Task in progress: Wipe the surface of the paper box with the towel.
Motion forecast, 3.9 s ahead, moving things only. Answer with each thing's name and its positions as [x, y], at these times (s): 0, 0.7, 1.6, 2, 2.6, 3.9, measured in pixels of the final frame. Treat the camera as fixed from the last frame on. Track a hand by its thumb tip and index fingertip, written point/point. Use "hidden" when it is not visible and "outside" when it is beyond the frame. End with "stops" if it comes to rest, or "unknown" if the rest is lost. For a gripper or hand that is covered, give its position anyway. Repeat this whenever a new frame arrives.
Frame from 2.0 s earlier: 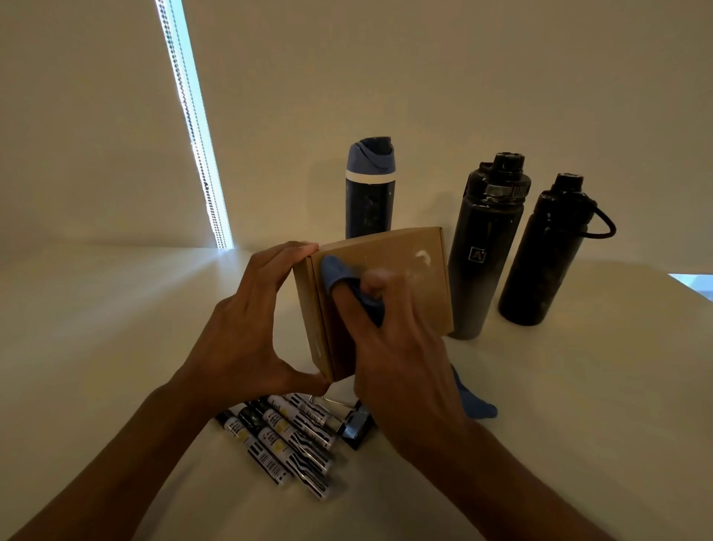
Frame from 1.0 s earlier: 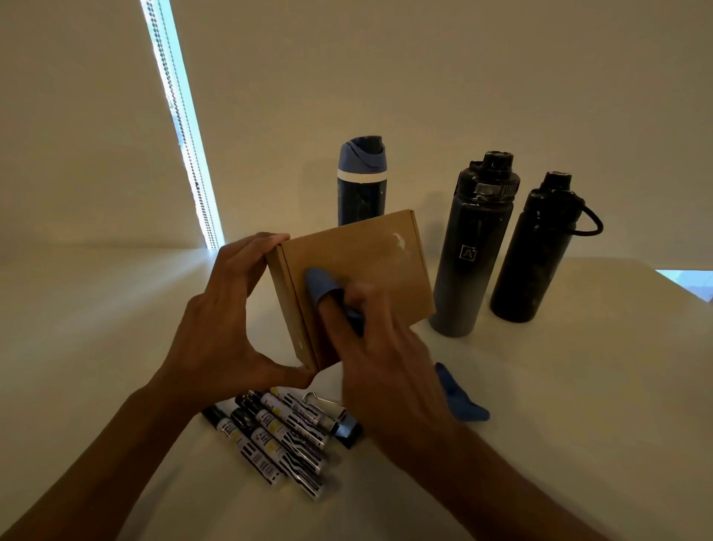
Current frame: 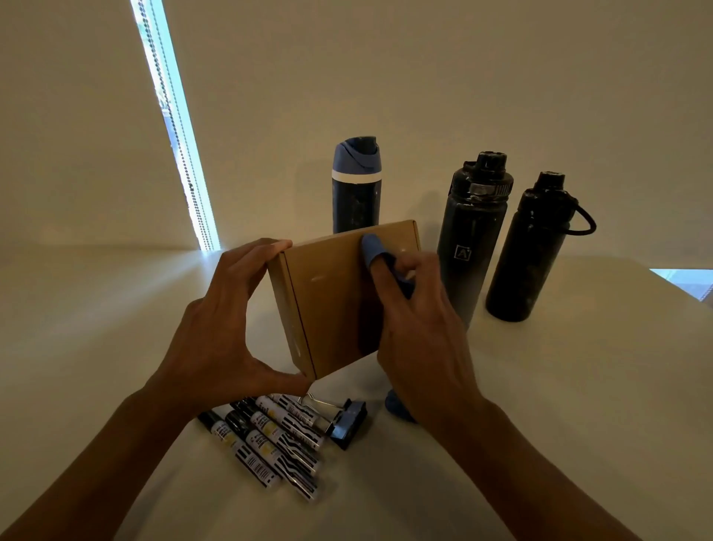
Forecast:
brown cardboard box: [343, 297] [341, 291] [322, 274] [311, 270] [324, 277] [325, 291]
blue towel: [399, 404] [405, 403] [413, 397] [422, 372] [325, 324] [334, 318]
left hand: [312, 379]/[281, 247] [309, 374]/[277, 244] [293, 363]/[254, 235] [288, 356]/[241, 234] [297, 360]/[255, 238] [303, 371]/[275, 242]
right hand: [371, 287]/[376, 283] [396, 306]/[393, 283] [416, 311]/[414, 286] [423, 282]/[414, 274] [347, 331]/[323, 294] [344, 323]/[344, 261]

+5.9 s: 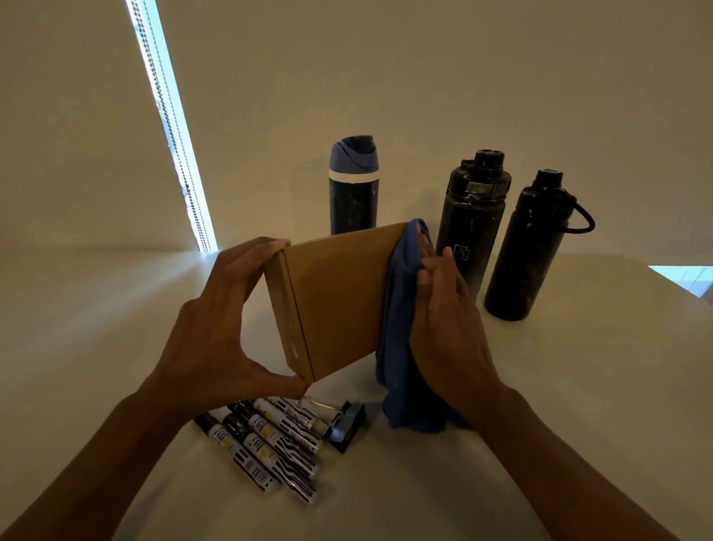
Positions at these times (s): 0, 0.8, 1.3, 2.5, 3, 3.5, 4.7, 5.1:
brown cardboard box: [339, 299] [306, 265] [311, 265] [333, 288] [326, 285] [342, 286] [324, 271] [328, 273]
blue towel: [401, 346] [387, 355] [391, 356] [398, 367] [396, 366] [402, 370] [372, 372] [449, 394]
left hand: [312, 382]/[281, 248] [291, 353]/[232, 235] [295, 337]/[238, 240] [283, 314]/[257, 244] [275, 330]/[253, 263] [290, 338]/[266, 269] [286, 328]/[249, 269] [293, 333]/[263, 267]
right hand: [411, 290]/[430, 258] [410, 305]/[395, 274] [410, 303]/[410, 299] [394, 317]/[419, 285] [397, 312]/[407, 272] [420, 279]/[432, 268] [373, 333]/[343, 292] [315, 364]/[294, 315]

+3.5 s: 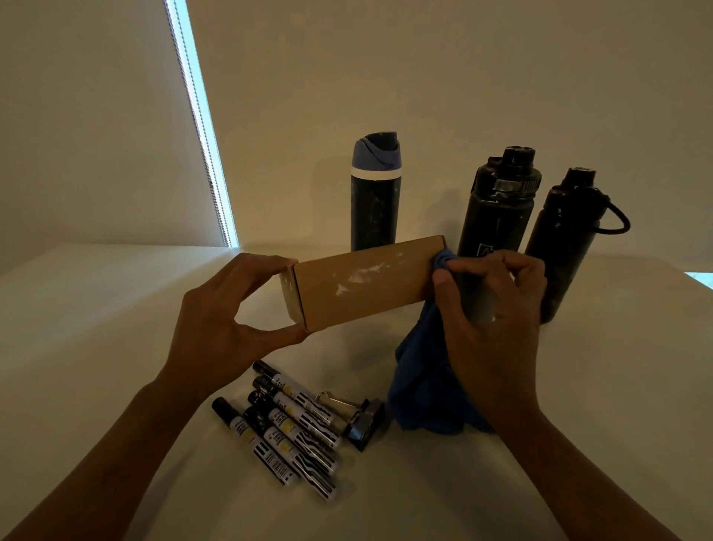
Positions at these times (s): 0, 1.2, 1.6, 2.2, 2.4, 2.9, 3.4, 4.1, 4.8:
brown cardboard box: [364, 283] [346, 268] [351, 270] [350, 278] [357, 282] [350, 288] [347, 289] [346, 286] [343, 277]
blue towel: [424, 370] [394, 371] [474, 397] [398, 362] [476, 401] [399, 362] [417, 375] stops
left hand: [311, 334]/[289, 265] [307, 325]/[273, 265] [316, 329]/[287, 263] [309, 331]/[287, 267] [314, 335]/[297, 273] [309, 334]/[293, 272] [308, 340]/[291, 273] [306, 338]/[287, 272] [300, 332]/[279, 266]
right hand: [444, 278]/[457, 267] [396, 331]/[366, 290] [337, 361]/[317, 311] [353, 355]/[400, 296] [335, 360]/[337, 308] [390, 320]/[397, 271] [417, 318]/[422, 254] [406, 306]/[419, 273] [416, 315]/[428, 253]

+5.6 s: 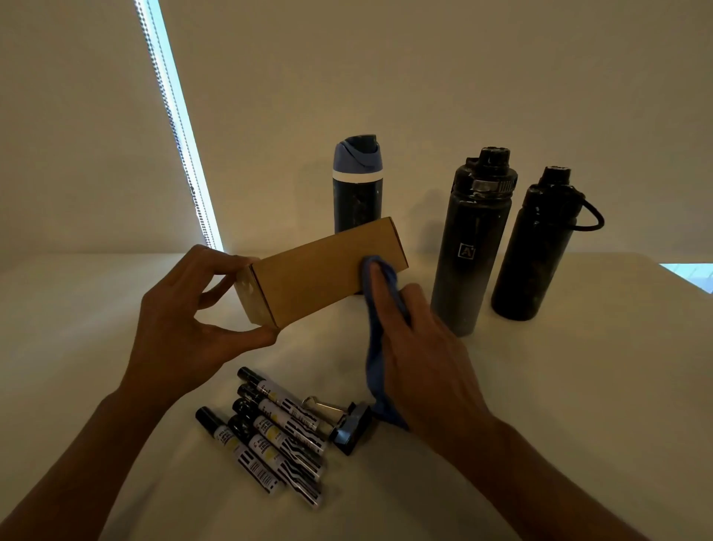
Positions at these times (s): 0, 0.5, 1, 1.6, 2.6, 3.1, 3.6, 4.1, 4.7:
brown cardboard box: [322, 273] [323, 281] [325, 285] [329, 289] [331, 301] [319, 303] [318, 284] [306, 273] [315, 295]
blue towel: [378, 357] [360, 316] [333, 328] [416, 380] [428, 380] [429, 376] [419, 373] [398, 380] [412, 377]
left hand: [282, 333]/[254, 268] [285, 337]/[262, 273] [288, 333]/[273, 268] [288, 336]/[271, 270] [301, 340]/[274, 252] [292, 351]/[275, 261] [287, 333]/[257, 256] [286, 329]/[248, 252] [287, 344]/[266, 261]
right hand: [366, 330]/[376, 294] [346, 353]/[346, 300] [336, 365]/[310, 343] [426, 307]/[424, 250] [388, 340]/[398, 269] [393, 341]/[396, 268] [418, 295]/[411, 252] [384, 327]/[374, 277] [394, 307]/[384, 270]

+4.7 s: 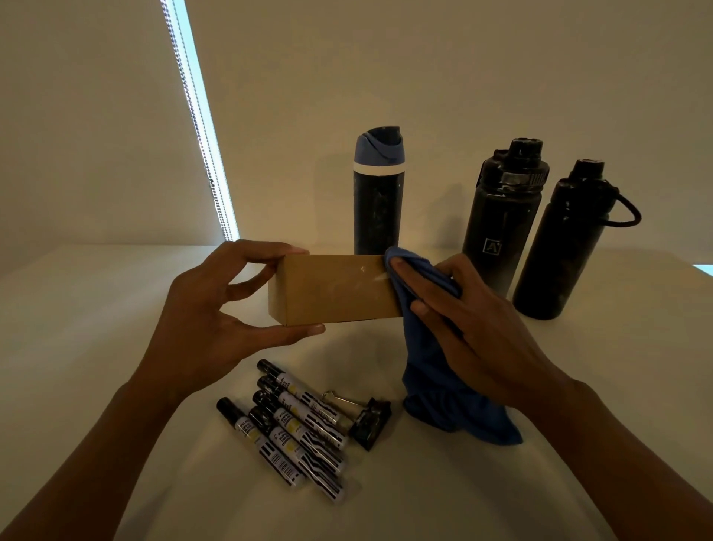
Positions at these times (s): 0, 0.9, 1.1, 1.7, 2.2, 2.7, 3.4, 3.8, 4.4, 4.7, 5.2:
brown cardboard box: [339, 289] [345, 291] [334, 283] [340, 286] [344, 300] [342, 291] [346, 288] [359, 295] [367, 292] [365, 299] [357, 293]
blue towel: [437, 374] [442, 377] [434, 384] [439, 371] [435, 376] [440, 372] [425, 386] [438, 369] [426, 377] [439, 372] [406, 379]
left hand: [311, 337]/[291, 254] [308, 338]/[294, 256] [298, 328]/[282, 249] [304, 333]/[288, 256] [319, 346]/[306, 265] [305, 339]/[291, 261] [312, 337]/[295, 264] [321, 344]/[309, 273] stops
right hand: [419, 303]/[409, 264] [427, 306]/[406, 268] [412, 336]/[377, 300] [433, 311]/[420, 276] [414, 319]/[393, 274] [431, 313]/[403, 278] [386, 355]/[386, 316] [427, 314]/[401, 274] [409, 333]/[378, 310] [434, 315]/[397, 294] [382, 337]/[357, 307]

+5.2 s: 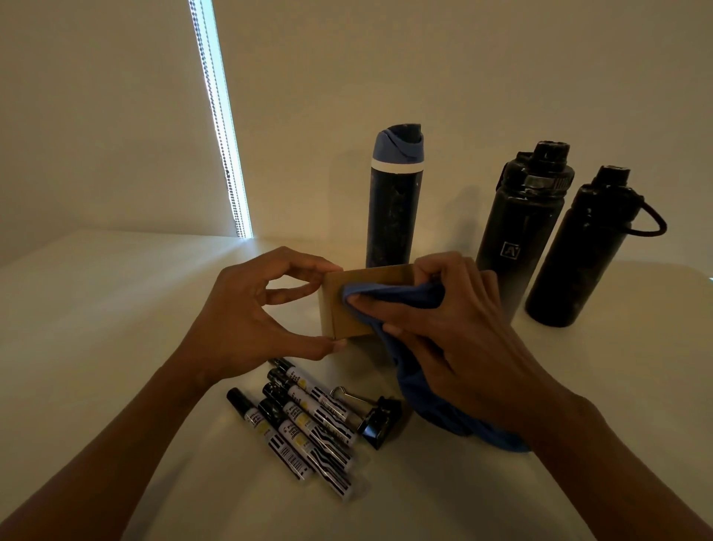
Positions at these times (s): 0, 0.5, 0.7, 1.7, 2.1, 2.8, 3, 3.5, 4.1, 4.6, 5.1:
brown cardboard box: [373, 290] [374, 292] [374, 293] [373, 293] [379, 295] [387, 301] [386, 301] [376, 313] [374, 282] [382, 291] [370, 296]
blue towel: [419, 379] [440, 367] [414, 377] [413, 391] [459, 366] [464, 368] [468, 371] [448, 347] [473, 379] [472, 389] [460, 388]
left hand: [334, 339]/[328, 269] [334, 336]/[325, 269] [332, 339]/[324, 271] [334, 342]/[330, 274] [337, 340]/[328, 269] [345, 344]/[333, 273] [333, 342]/[329, 273] [381, 352]/[373, 276] [315, 329]/[299, 244] [336, 332]/[321, 243] [353, 331]/[335, 268]
right hand: [396, 336]/[373, 305] [435, 308]/[409, 279] [402, 324]/[380, 304] [393, 346]/[361, 312] [462, 306]/[450, 257] [442, 342]/[469, 247] [437, 345]/[455, 258] [409, 346]/[422, 277] [459, 335]/[484, 245] [455, 341]/[468, 267] [431, 337]/[453, 276]

